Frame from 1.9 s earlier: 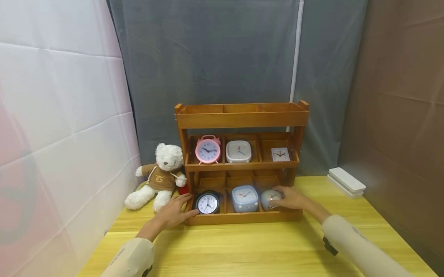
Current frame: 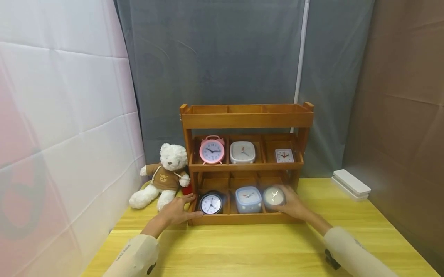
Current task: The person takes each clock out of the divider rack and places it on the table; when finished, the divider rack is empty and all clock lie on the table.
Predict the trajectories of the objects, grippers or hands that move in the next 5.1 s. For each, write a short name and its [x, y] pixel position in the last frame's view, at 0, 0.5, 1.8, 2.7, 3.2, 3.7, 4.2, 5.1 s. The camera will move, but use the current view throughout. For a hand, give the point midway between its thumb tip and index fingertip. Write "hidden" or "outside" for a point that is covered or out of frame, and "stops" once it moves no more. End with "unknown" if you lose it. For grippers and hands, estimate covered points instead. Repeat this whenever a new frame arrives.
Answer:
round grey-blue alarm clock: [274, 198] [275, 198] [278, 191] [315, 187] [314, 194] [310, 189] stops
right hand: [262, 196] [263, 192] [266, 188] [304, 183] [302, 191] [302, 187] [299, 183] [284, 187]

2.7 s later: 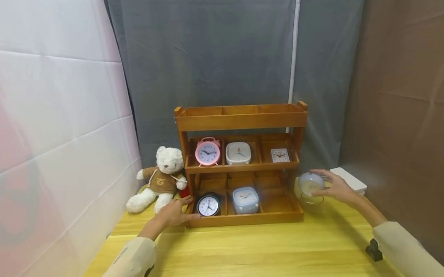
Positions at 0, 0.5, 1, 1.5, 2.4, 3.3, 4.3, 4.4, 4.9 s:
right hand: [300, 182] [299, 190] [298, 186] [296, 182] [280, 187] [239, 198] stops

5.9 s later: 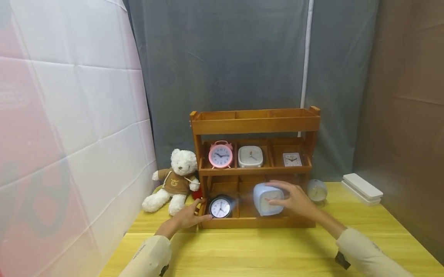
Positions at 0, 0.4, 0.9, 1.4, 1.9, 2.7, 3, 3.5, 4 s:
light blue square alarm clock: [268, 199] [296, 197] [330, 202] [342, 205] [342, 199] [340, 195] stops
right hand: [258, 193] [285, 191] [319, 197] [330, 199] [330, 194] [328, 190] [324, 190] [301, 192] [268, 195]

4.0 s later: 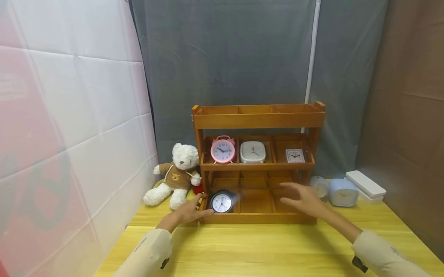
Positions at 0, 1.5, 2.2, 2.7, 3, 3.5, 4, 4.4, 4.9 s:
black twin-bell alarm clock: [222, 202] [222, 202] [219, 204] [228, 196] [242, 195] [276, 196] [308, 194] [327, 194] [326, 202]
right hand: [270, 191] [216, 200] [213, 198] [221, 189] [235, 188] [270, 190] [302, 189] [320, 190] [320, 197]

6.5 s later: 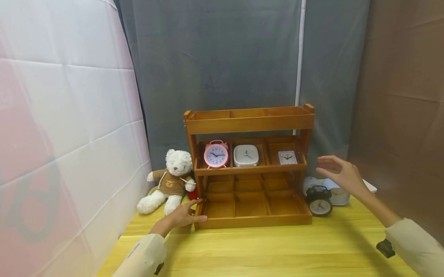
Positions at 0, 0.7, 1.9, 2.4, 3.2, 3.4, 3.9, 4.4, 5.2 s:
small pale square clock: [287, 158] [287, 158] [289, 154] [311, 157] [350, 195] [350, 201] [343, 206] [341, 207] [344, 204]
right hand: [306, 165] [275, 154] [278, 151] [301, 155] [336, 191] [335, 197] [330, 202] [329, 203] [319, 183]

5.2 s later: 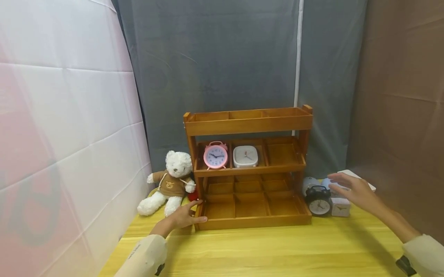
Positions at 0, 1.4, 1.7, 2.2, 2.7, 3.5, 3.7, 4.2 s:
white rounded-square clock: [245, 156] [245, 156] [246, 156] [247, 155] [249, 155] [255, 153] [264, 154] [297, 165]
right hand: [318, 183] [248, 153] [239, 152] [239, 151] [241, 150] [250, 147] [258, 148] [292, 158]

